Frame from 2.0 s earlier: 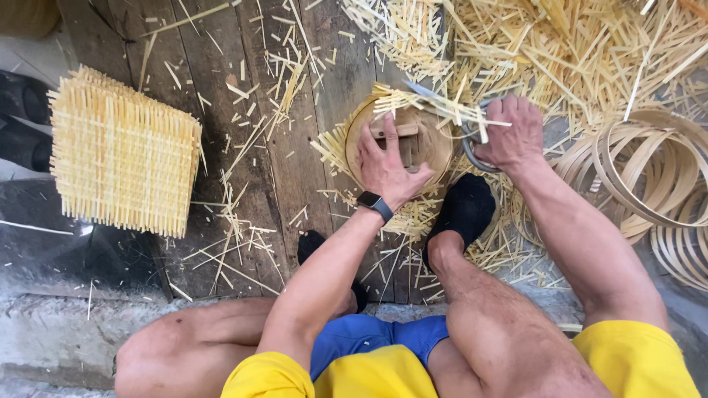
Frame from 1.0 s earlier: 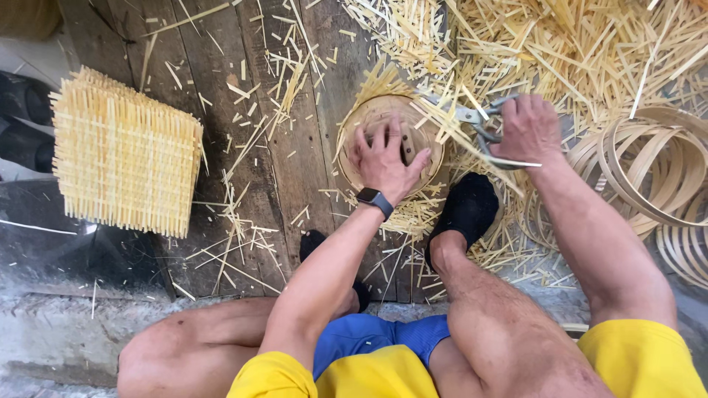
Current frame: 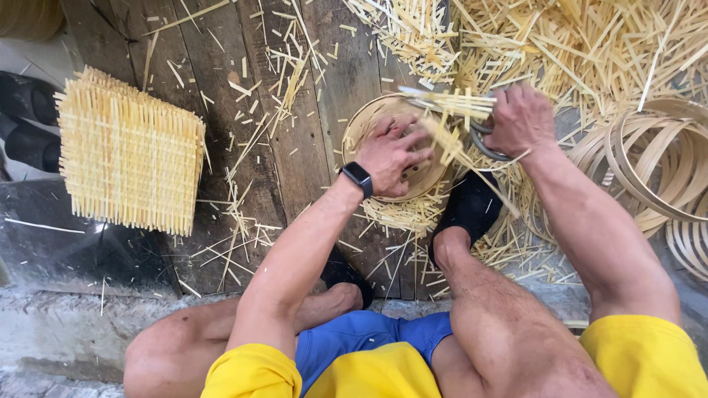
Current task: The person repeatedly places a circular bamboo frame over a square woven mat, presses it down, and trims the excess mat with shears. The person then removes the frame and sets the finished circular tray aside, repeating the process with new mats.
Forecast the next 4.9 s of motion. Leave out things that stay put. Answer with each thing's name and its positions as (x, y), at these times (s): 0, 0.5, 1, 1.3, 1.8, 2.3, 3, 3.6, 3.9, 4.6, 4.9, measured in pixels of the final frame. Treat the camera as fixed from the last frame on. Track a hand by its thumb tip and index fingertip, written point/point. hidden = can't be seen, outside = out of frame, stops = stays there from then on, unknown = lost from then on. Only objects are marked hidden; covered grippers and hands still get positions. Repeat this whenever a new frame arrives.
large metal shears: (465, 108) (485, 98) (541, 76) stops
round wooden mold with block handle: (396, 147) (401, 148) (411, 146) (414, 151) (416, 154) (417, 136) (426, 122) (413, 129) (421, 142) (452, 127) (392, 113)
round woven bamboo tray: (396, 148) (401, 149) (413, 146) (416, 148) (418, 152) (419, 141) (424, 111) (401, 114) (368, 125) hidden hidden
left hand: (399, 187)/(431, 154) (410, 186)/(425, 119) (395, 107)/(385, 92) (411, 107)/(407, 95) (374, 136)/(366, 131) (360, 137)/(373, 135) (377, 161)/(376, 142) (376, 135)/(376, 113) (310, 115)/(332, 124) (410, 87)/(411, 116) (336, 108)/(338, 105)
right hand: (485, 122)/(508, 106) (485, 119)/(510, 114) (468, 131)/(472, 124) (452, 114)/(458, 112) (467, 143)/(469, 143) (476, 139)/(467, 143) (457, 152)/(466, 127) (389, 176)/(437, 124) (419, 184)/(445, 127) (482, 148)/(468, 108) (447, 119)/(421, 123)

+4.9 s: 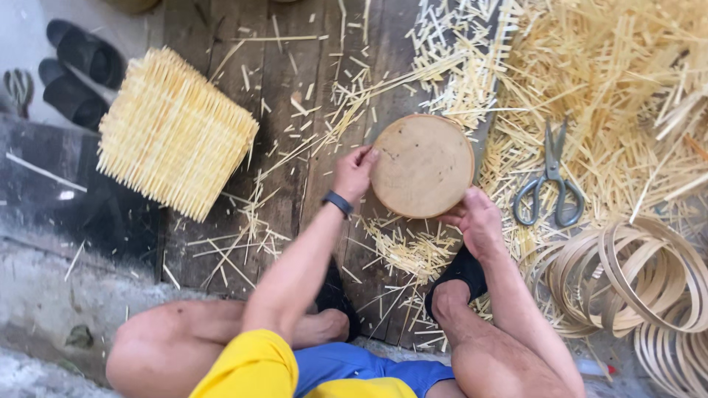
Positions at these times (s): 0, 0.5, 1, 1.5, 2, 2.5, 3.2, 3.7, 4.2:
square woven bamboo mat: (177, 135) (164, 124) (249, 119) (248, 119) (424, 164) (424, 160) (421, 170) stops
small stack of woven bamboo mats: hidden hidden (251, 123) (265, 131) stops
thin bamboo hoop: hidden hidden hidden hidden hidden (651, 282) (687, 262) (701, 316) (508, 246)
left hand: (375, 150)/(376, 148) (224, 157)/(212, 153) (289, 172)/(241, 143) (206, 133)/(204, 140) (374, 154)/(350, 131) (374, 157)/(352, 141) (395, 176)/(378, 151) outside/(523, 374) (401, 129)/(412, 149)
right hand: (479, 185)/(452, 182) (465, 206)/(455, 206) (462, 208)/(454, 208) (467, 205)/(458, 207) (484, 171)/(476, 164) (468, 176)/(476, 172) (631, 277)/(650, 279) (697, 314)/(696, 310) (633, 309)/(612, 280)

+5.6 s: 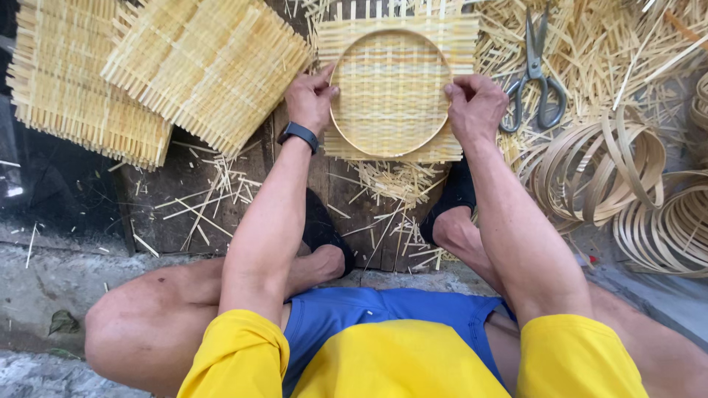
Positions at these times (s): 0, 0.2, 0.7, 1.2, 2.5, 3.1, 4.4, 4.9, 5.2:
large metal shears: (533, 70) (533, 70) (533, 70) (533, 70) (533, 70) (533, 70) (477, 115) (479, 102) (475, 93)
square woven bamboo mat: (396, 86) (396, 86) (396, 86) (396, 86) (401, 93) (419, 101) (405, 92) (412, 100) (417, 101)
thin bamboo hoop: (391, 93) (394, 90) (396, 92) (395, 92) hidden (413, 97) (409, 88) (417, 92) (423, 92)
left hand: (337, 89)/(332, 65) (339, 85)/(332, 79) (344, 84)/(337, 84) (340, 84)/(333, 81) (404, 21)/(386, 50) (388, 131)/(400, 117) (424, 117)/(390, 52) (424, 130)/(412, 56) (418, 139)/(430, 64)
right hand: (452, 87)/(456, 83) (452, 87)/(458, 81) (456, 84)/(462, 78) (453, 86)/(459, 80) (430, 30)/(425, 51) (553, 130)/(562, 124) (456, 130)/(461, 145) (495, 116)/(510, 119) (496, 105)/(512, 103)

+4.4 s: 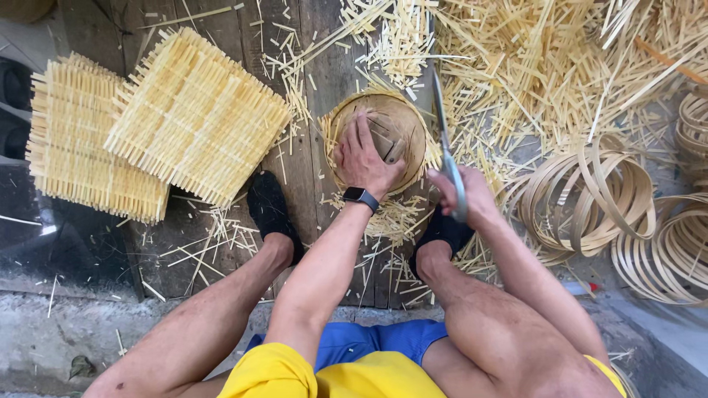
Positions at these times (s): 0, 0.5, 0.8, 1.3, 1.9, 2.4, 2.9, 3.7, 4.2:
large metal shears: (448, 160) (458, 137) (453, 130) (463, 130) (454, 123) (456, 127) (466, 129) (453, 129) (460, 127)
round wooden mold with block handle: (378, 142) (385, 147) (390, 147) (393, 147) (399, 152) (390, 154) stops
square woven bamboo mat: (378, 142) (385, 149) (389, 150) (391, 149) (396, 153) (388, 155) (384, 159) (383, 156) (387, 153)
thin bamboo hoop: (377, 144) (384, 147) (389, 147) (391, 148) (397, 152) (389, 154) stops
left hand: (401, 160)/(360, 107) (402, 173)/(380, 110) (397, 181)/(399, 116) (417, 178)/(375, 113) (392, 184)/(396, 117) (391, 185)/(402, 122) (408, 168)/(352, 127) (398, 187)/(389, 124) (407, 184)/(376, 117)
right hand: (431, 173)/(439, 185) (476, 149)/(491, 151) (475, 139)/(491, 137) (480, 137)/(495, 135) (481, 138)/(495, 133) (481, 133)/(493, 133) (471, 150)/(503, 126) (475, 133)/(490, 134) (471, 132)/(492, 128)

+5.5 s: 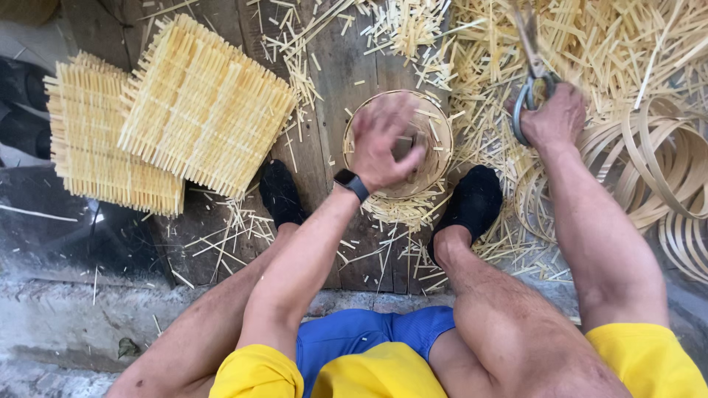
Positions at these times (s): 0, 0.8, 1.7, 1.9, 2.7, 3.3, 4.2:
round wooden mold with block handle: (398, 144) (401, 149) (402, 133) (401, 131) (465, 132) (414, 126) hidden
square woven bamboo mat: (398, 145) (401, 149) (402, 133) (401, 133) (367, 162) hidden hidden
thin bamboo hoop: (398, 145) (401, 148) (402, 133) (401, 133) (367, 162) hidden hidden
square woven bamboo mat: (207, 106) (207, 106) (207, 106) (207, 106) (207, 106) (207, 106) (346, 102)
left hand: (418, 147)/(411, 100) (372, 85)/(368, 81) (378, 172)/(380, 172) (371, 164)/(369, 168) (324, 177)/(331, 179) (367, 116)/(367, 109) (357, 171)/(383, 159)
right hand: (524, 94)/(538, 97) (446, 146)/(457, 140) (445, 153)/(442, 152) (444, 147)/(445, 151) (509, 147)/(485, 119) (469, 120)/(436, 110) (473, 112)/(449, 113)

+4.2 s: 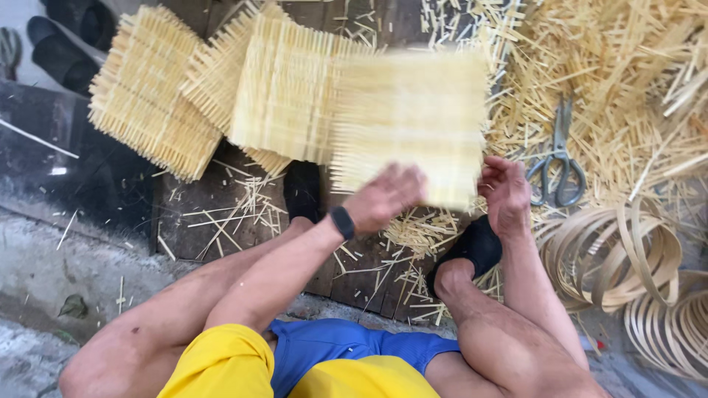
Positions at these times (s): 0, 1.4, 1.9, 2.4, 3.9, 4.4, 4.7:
square woven bamboo mat: (409, 127) (448, 150) stops
square woven bamboo mat: (293, 91) (322, 96) stops
thin bamboo hoop: hidden outside (546, 163) (482, 158) (440, 149) (442, 146) (446, 150)
left hand: (393, 192)/(425, 187) (387, 117)/(360, 91) (449, 97)/(467, 110) (393, 94)/(398, 119) (385, 138)/(386, 124) (391, 133)/(384, 128) (395, 135)/(389, 134)
right hand: (516, 169)/(492, 165) outside (705, 143)/(654, 162) (614, 133)/(569, 150) (499, 156)/(504, 148) stops

